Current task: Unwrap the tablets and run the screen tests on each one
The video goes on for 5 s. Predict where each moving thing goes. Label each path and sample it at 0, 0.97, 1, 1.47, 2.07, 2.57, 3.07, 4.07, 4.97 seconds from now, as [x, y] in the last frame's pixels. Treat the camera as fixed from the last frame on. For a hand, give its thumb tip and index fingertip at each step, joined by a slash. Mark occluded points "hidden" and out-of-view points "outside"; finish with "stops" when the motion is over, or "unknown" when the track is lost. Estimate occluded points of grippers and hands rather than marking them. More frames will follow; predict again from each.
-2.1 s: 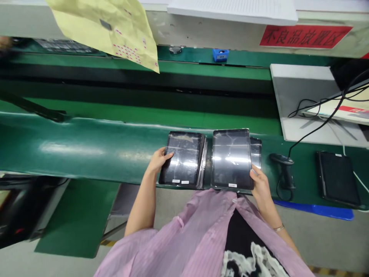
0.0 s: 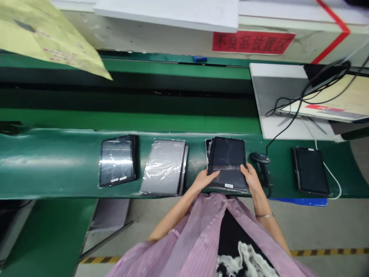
black tablet with one white label: [228, 163] [264, 158] [264, 158] [259, 158] stops
film-wrapped grey tablet with two labels: [208, 152] [208, 152] [208, 152] [226, 162] [249, 154] hidden hidden [222, 166] hidden
film-wrapped grey tablet: [163, 167] [163, 167] [163, 167] [163, 167] [163, 167] [163, 167] [163, 167] [164, 168] [265, 174]
black barcode scanner: [262, 165] [284, 160] [284, 160] [285, 165] stops
left hand: [219, 172]/[216, 174] [256, 174]/[250, 165] [256, 175]/[250, 164] [216, 169]/[208, 168] [243, 195]/[250, 181] [208, 206]/[187, 158] [215, 227]/[223, 199] [157, 170]/[147, 171] [210, 194]/[220, 170]
right hand: [240, 166]/[239, 164] [278, 167]/[288, 161] [278, 168]/[289, 161] [248, 167]/[246, 162] [250, 165]/[256, 154] [298, 185]/[299, 162] [298, 194]/[307, 170] [230, 156]/[231, 148] [291, 177]/[298, 155]

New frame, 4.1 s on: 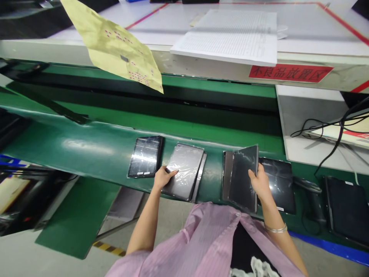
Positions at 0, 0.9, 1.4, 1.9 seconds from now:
film-wrapped grey tablet with two labels: [244, 178] [288, 114] [307, 123] [236, 185]
film-wrapped grey tablet: [183, 171] [292, 196] [304, 202] [232, 208]
left hand: [177, 171]/[169, 170] [238, 201]/[254, 180] [238, 215]/[248, 195] [217, 178]/[218, 172]
right hand: [250, 170]/[251, 163] [326, 205]/[334, 182] [347, 222]/[340, 197] [314, 221]/[320, 185]

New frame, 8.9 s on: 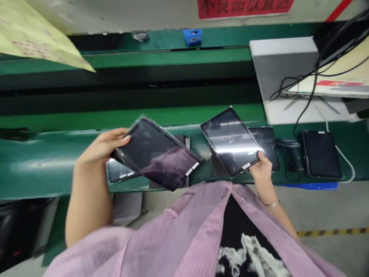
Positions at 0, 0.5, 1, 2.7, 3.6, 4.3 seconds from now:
film-wrapped grey tablet with two labels: [157, 154] [170, 160] [170, 160] [112, 157] stops
film-wrapped grey tablet: [232, 142] [223, 151] [224, 152] [255, 150] [264, 149] [264, 149]
left hand: [135, 141]/[136, 135] [169, 137]/[170, 136] [173, 175]/[149, 170] [110, 166]/[101, 164] [158, 161]/[152, 166] [213, 155]/[209, 156]
right hand: [258, 150]/[257, 149] [238, 165]/[241, 162] [231, 159]/[239, 156] [263, 150]/[270, 140] [228, 156]/[227, 150] [233, 149]/[241, 137]

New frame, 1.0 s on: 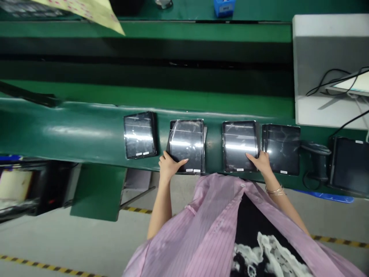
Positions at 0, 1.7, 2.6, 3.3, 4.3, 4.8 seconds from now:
film-wrapped grey tablet with two labels: [187, 146] [131, 134] stops
film-wrapped grey tablet: [240, 146] [277, 150] [288, 150] stops
film-wrapped grey tablet: hidden [241, 146] [241, 146] [244, 146] [246, 147] [307, 170]
left hand: [187, 161]/[164, 152] [128, 143]/[119, 139] [175, 145]/[169, 149] [232, 149]/[226, 148] [235, 142]/[231, 143] unknown
right hand: [247, 155]/[256, 153] [288, 151]/[296, 141] [248, 151]/[247, 145] [255, 146]/[265, 134] [264, 140]/[260, 137] outside

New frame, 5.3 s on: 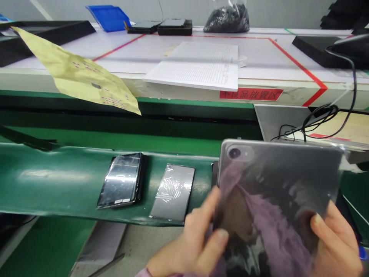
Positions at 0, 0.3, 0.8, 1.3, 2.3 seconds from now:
film-wrapped grey tablet: [277, 208] [249, 196] [247, 192] [242, 196] [226, 208]
film-wrapped grey tablet: [173, 192] [177, 192] [163, 189] [243, 192] [237, 243]
left hand: [221, 223]/[218, 183] [170, 189]/[155, 186] [154, 192]/[146, 195] [211, 194]/[206, 174] [206, 199]/[209, 191]
right hand: [309, 212]/[307, 184] [261, 186]/[262, 174] [258, 183]/[258, 174] [282, 188]/[267, 170] [298, 229]/[288, 199]

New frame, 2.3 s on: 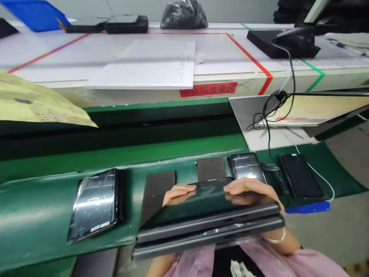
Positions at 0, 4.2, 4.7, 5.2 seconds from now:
film-wrapped grey tablet: [208, 204] [222, 243] [207, 200] [199, 173]
film-wrapped grey tablet: [209, 237] [211, 188] [219, 169] [224, 153]
right hand: [255, 208]/[243, 184] [302, 212]/[281, 165] unknown

